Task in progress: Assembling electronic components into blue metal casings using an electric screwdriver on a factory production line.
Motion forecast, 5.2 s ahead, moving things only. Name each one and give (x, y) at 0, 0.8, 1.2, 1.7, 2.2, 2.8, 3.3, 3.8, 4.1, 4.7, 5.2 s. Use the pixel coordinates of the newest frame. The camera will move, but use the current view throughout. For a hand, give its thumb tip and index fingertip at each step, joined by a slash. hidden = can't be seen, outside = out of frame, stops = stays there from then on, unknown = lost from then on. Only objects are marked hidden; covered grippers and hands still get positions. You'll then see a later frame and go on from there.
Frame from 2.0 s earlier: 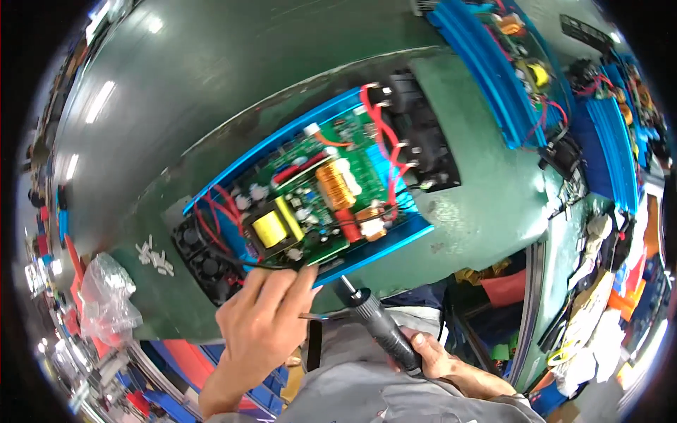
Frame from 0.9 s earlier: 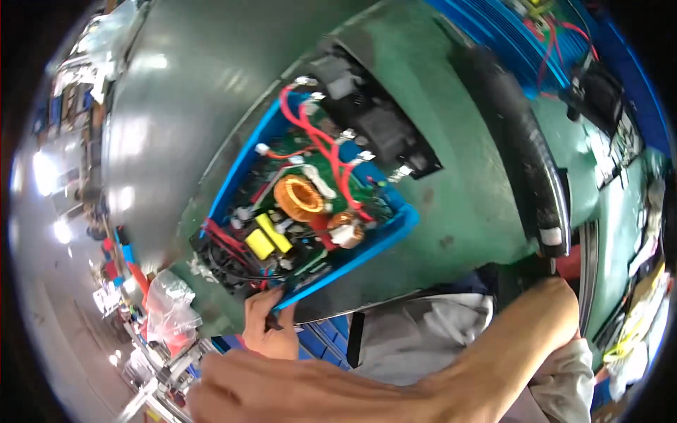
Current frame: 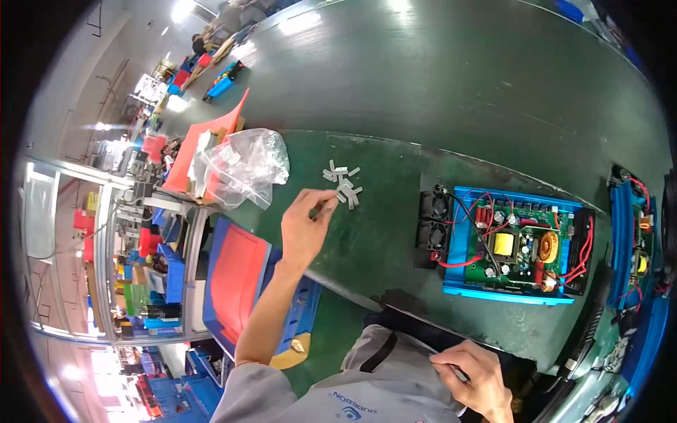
black electric screwdriver: (584, 333) (584, 333) (584, 333) (584, 333) (584, 333) (493, 367) (452, 344) (457, 351) (459, 355) (464, 367) (461, 363)
metal tweezers: (317, 209) (427, 325) (442, 342) (461, 295) (451, 287) (434, 250) (441, 249) (439, 256) (453, 271) (451, 290) (463, 298)
small grey metal clip: (340, 197) (448, 340) (472, 335) (490, 330) (482, 315) (474, 283) (465, 258) (463, 262) (485, 275) (489, 279) hidden
left hand: (334, 203)/(333, 195) (433, 331)/(447, 315) (449, 313)/(457, 314) (468, 300)/(468, 288) (453, 289)/(454, 277) (444, 253)/(445, 242) (452, 254)/(451, 239) (452, 260)/(451, 255) (461, 275)/(460, 268) (461, 286)/(470, 278) (450, 293)/(470, 278)
right hand: (435, 367)/(436, 359) (448, 352)/(457, 338) (476, 343)/(478, 337) (495, 335)/(496, 324) (538, 338)/(551, 330) (457, 396)/(475, 383) (433, 379)/(460, 356) (485, 360)/(432, 361) (480, 376)/(443, 370) (488, 381)/(436, 378) (446, 389)/(444, 375)

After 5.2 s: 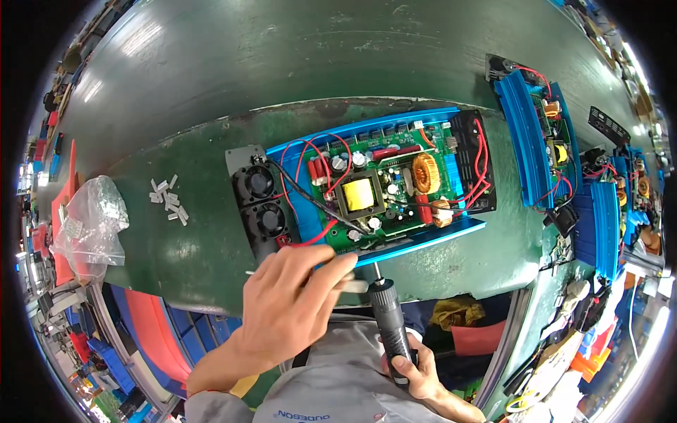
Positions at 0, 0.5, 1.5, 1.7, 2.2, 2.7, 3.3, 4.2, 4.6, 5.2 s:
blue casing with circuit board: (381, 188) (381, 188) (386, 184) (394, 181) (410, 196) (378, 205) (374, 203) (378, 194) stops
black electric screwdriver: (390, 328) (389, 328) (505, 258) (513, 216) (515, 202) stops
metal tweezers: (344, 283) (353, 296) (345, 152) (331, 195) (345, 192) (302, 239) (290, 278) (182, 220) (264, 275) (333, 265)
left hand: (327, 282)/(339, 260) (327, 280)/(346, 249) (347, 153)/(307, 173) (344, 195)/(341, 234) (345, 207)/(315, 202) (291, 247)/(280, 247) (272, 266)/(288, 246) (186, 220)/(179, 213) (256, 274)/(240, 272) (368, 275)/(364, 262)
right hand: (390, 361)/(381, 341) (421, 345)/(382, 347) (488, 299)/(507, 272) (515, 261)/(534, 235) (430, 290)/(436, 273) (459, 271)/(446, 256) (441, 266)/(450, 248) (442, 266)/(448, 256) (329, 284)/(324, 252) (424, 274)/(425, 265)

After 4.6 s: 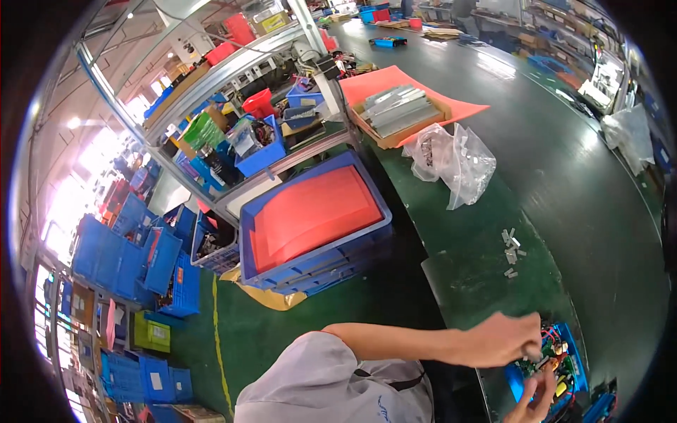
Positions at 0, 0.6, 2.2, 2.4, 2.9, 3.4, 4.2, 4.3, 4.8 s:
black electric screwdriver: outside outside outside (464, 421) (468, 422) outside outside stops
metal tweezers: (531, 353) (540, 381) (546, 385) (543, 391) (544, 392) (545, 390) (541, 403) (540, 402) hidden
small grey metal clip: hidden (510, 421) (539, 380) (537, 385) (538, 386) (536, 385) (535, 408) (534, 408) hidden
left hand: (526, 348)/(528, 341) (537, 395)/(535, 391) (541, 372)/(547, 367) (542, 377)/(549, 371) (543, 379)/(550, 371) (543, 377)/(550, 369) (527, 398)/(537, 398) stops
right hand: (535, 382)/(541, 372) outside/(514, 422) outside outside outside outside outside outside outside

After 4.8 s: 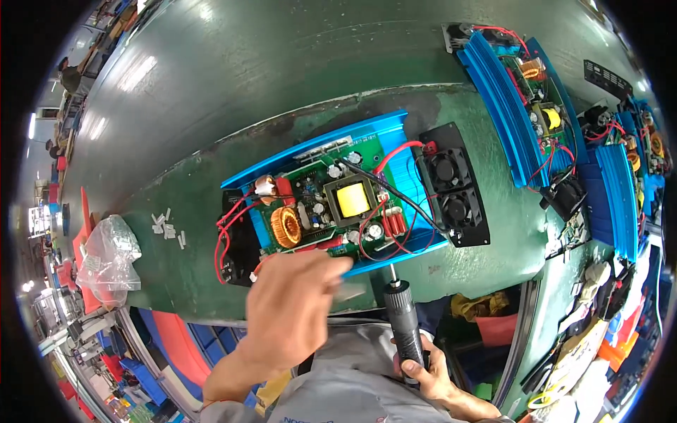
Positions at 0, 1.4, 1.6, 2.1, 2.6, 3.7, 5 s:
black electric screwdriver: (405, 328) (434, 318) (435, 321) (447, 277) hidden (359, 326) (346, 329)
metal tweezers: hidden (385, 237) (223, 226) (202, 263) stops
small grey metal clip: hidden hidden hidden (178, 200) (178, 163) hidden (297, 247)
left hand: (331, 285)/(339, 265) (371, 227)/(372, 196) (235, 244)/(228, 228) (179, 207)/(175, 206) (183, 181)/(181, 175) (291, 250)/(291, 245) (281, 249)/(288, 244)
right hand: (400, 365)/(393, 343) (457, 342)/(425, 333) (441, 342)/(432, 324) (445, 325)/(441, 304) (413, 305)/(402, 291) (382, 353)/(375, 328) (376, 351)/(362, 327)

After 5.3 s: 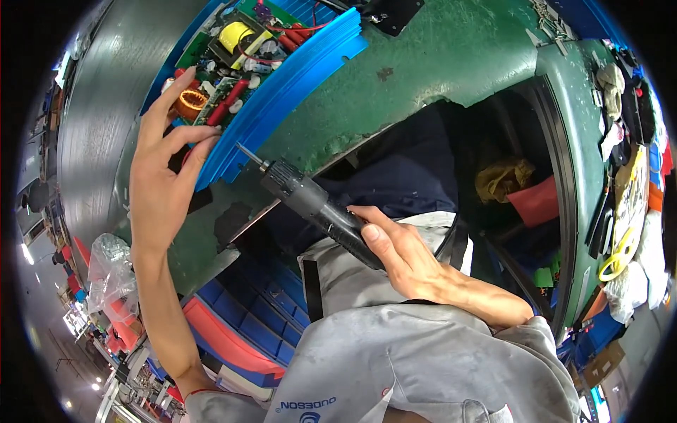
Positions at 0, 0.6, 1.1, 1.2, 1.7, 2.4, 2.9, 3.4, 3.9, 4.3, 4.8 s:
black electric screwdriver: (323, 211) (326, 220) (354, 227) (357, 226) (365, 233) (419, 201) (371, 204) (352, 197) (347, 188) (383, 208) (393, 204)
small grey metal clip: (219, 130) (227, 132) (235, 134) (232, 134) hidden hidden hidden hidden hidden hidden hidden
small grey metal clip: hidden hidden hidden hidden hidden (142, 203) (114, 180) (239, 95) (246, 89) (270, 92) hidden
left hand: (205, 140)/(208, 132) (203, 138)/(205, 131) (217, 163)/(226, 149) (212, 185)/(223, 151) (240, 182)/(230, 150) (148, 212)/(146, 208) (109, 191)/(114, 181) (213, 102)/(218, 91) (224, 97)/(230, 87) (252, 111)/(248, 100) (254, 142)/(265, 103)
right hand: (364, 225)/(347, 212) (363, 214)/(338, 245) (390, 219)/(353, 257) (400, 218)/(354, 247) (393, 223)/(362, 254) (444, 209)/(423, 227) (410, 227)/(388, 204) (399, 218)/(377, 203) (396, 206)/(370, 194) (420, 193)/(376, 227) (431, 193)/(387, 231)

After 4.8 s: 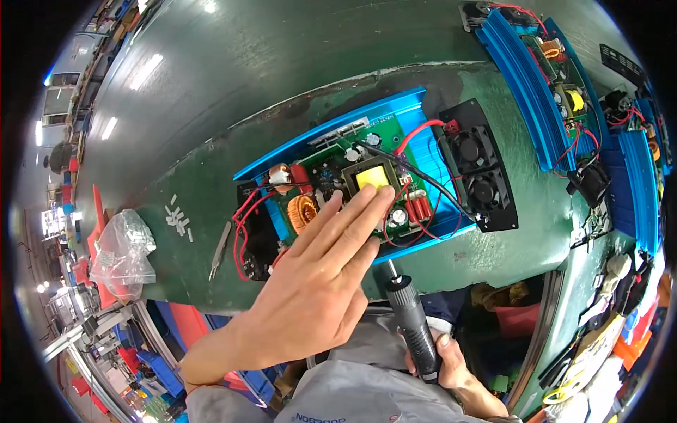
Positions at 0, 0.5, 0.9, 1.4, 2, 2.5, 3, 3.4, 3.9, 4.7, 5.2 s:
blue casing with circuit board: (349, 185) (349, 185) (349, 185) (349, 185) (349, 185) (349, 185) (349, 185) (349, 185) (307, 80) (257, 15) (257, 15)
blue casing with circuit board: (544, 90) (544, 90) (544, 90) (544, 90) (544, 90) (544, 90) (544, 90) (544, 90) (544, 90) (511, 99) (363, 173)
black electric screwdriver: (414, 326) (449, 315) (403, 327) (390, 326) (388, 320) (390, 332) (396, 339) (390, 338) (404, 323) (485, 328) (555, 212)
small grey metal clip: hidden hidden (172, 235) (312, 232) (323, 234) (348, 240) (356, 246) hidden hidden hidden hidden
left hand: (349, 279)/(370, 250) (237, 239)/(228, 225) (172, 242)/(170, 239) (292, 234)/(301, 205) (305, 241)/(310, 227) (327, 254)/(331, 247) (335, 257)/(342, 246) (323, 284)/(339, 256) (292, 138)/(277, 120) (470, 100)/(447, 118) (298, 148)/(278, 142)
right hand: (444, 334)/(399, 338) (473, 322)/(444, 312) (430, 341)/(408, 326) (406, 345)/(396, 318) (403, 339)/(389, 313) (418, 334)/(378, 334) (431, 337)/(371, 351) (421, 345)/(379, 348) (427, 332)/(401, 326) (498, 348)/(462, 317) (540, 250)/(558, 227)

